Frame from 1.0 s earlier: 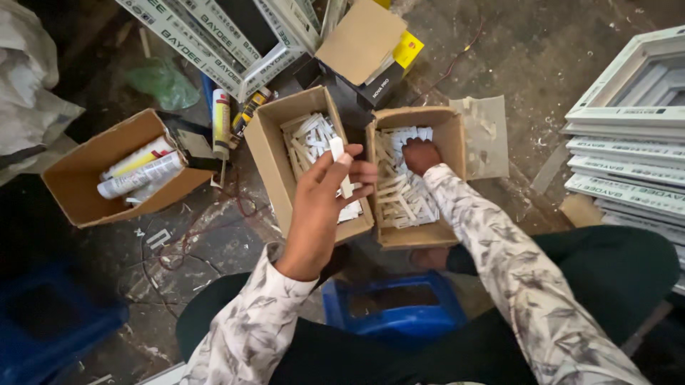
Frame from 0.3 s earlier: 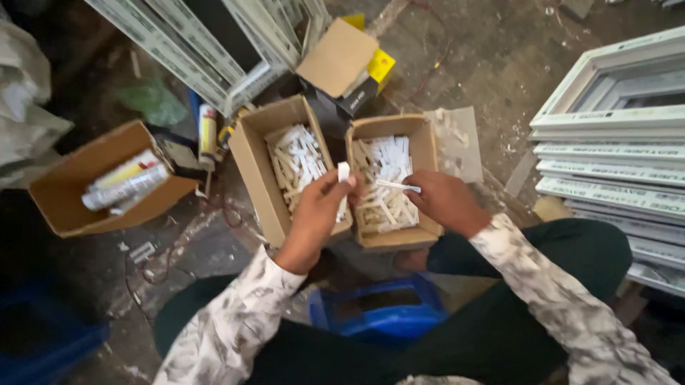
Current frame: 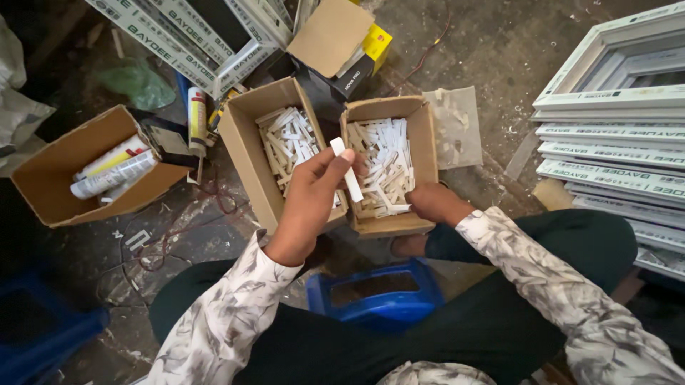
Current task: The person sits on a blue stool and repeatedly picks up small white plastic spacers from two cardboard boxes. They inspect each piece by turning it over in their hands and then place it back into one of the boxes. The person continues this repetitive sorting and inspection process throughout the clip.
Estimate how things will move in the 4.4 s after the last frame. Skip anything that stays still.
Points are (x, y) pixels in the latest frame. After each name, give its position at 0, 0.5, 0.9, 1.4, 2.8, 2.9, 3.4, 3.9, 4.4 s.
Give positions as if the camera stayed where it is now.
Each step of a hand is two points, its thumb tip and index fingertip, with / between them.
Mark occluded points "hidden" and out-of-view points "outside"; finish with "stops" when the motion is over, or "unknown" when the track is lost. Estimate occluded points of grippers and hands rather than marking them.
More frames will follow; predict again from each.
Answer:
white plastic spacer: (347, 170) (276, 141) (245, 165) (220, 157) (363, 181) (347, 166) (348, 167) (345, 170) (348, 173)
white plastic spacer: (390, 190) (384, 213) (376, 170) (365, 180) (370, 209) (363, 203) (382, 182) (383, 181) (388, 183)
white plastic spacer: hidden hidden hidden hidden (381, 189) (371, 176) (364, 172) (370, 174) (376, 179)
left hand: (348, 157)/(363, 165) (297, 147)/(302, 136) (262, 171)/(264, 154) (234, 155)/(238, 142) (375, 183)/(373, 178) (362, 166)/(363, 163) (361, 173)/(371, 160) (367, 170)/(369, 170) (367, 173)/(373, 175)
right hand: (412, 208)/(414, 204) (393, 210)/(389, 203) (374, 177)/(375, 169) (372, 180)/(366, 174) (376, 207)/(372, 206) (374, 204)/(368, 200) (386, 189)/(381, 182) (389, 191)/(386, 182) (392, 194)/(392, 183)

